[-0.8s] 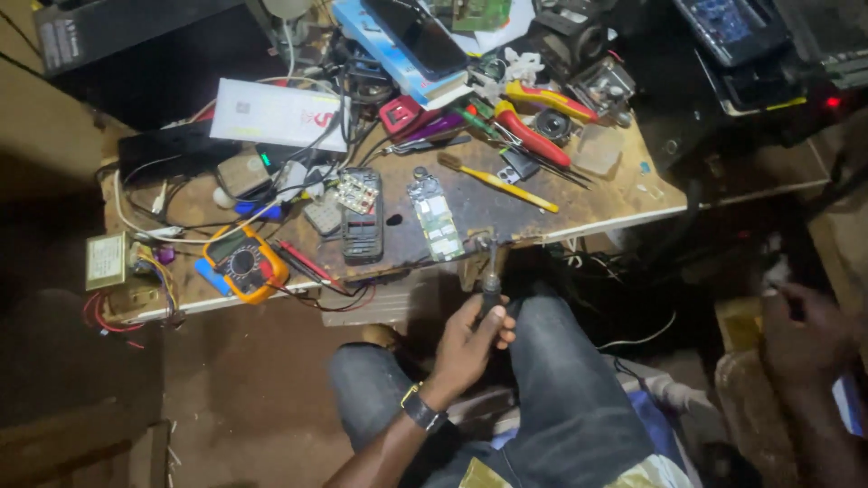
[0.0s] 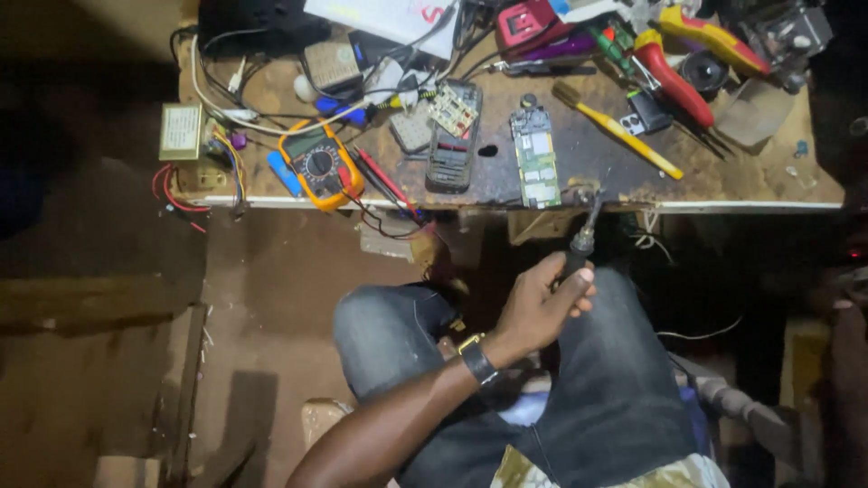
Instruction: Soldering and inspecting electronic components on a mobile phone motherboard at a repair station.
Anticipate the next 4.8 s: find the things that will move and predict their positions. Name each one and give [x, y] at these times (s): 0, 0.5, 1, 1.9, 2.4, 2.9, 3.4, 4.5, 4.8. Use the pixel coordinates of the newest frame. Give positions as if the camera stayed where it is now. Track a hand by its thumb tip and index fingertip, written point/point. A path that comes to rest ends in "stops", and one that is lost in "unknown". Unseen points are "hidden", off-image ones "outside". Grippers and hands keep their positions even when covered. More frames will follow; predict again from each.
left hand: [586, 274]/[593, 274] [583, 271]/[589, 273] [585, 270]/[589, 273] [582, 266]/[586, 273] [581, 266]/[584, 276] [580, 264]/[583, 275] [571, 267]/[584, 271] [576, 277]/[578, 297] [569, 267]/[570, 291]

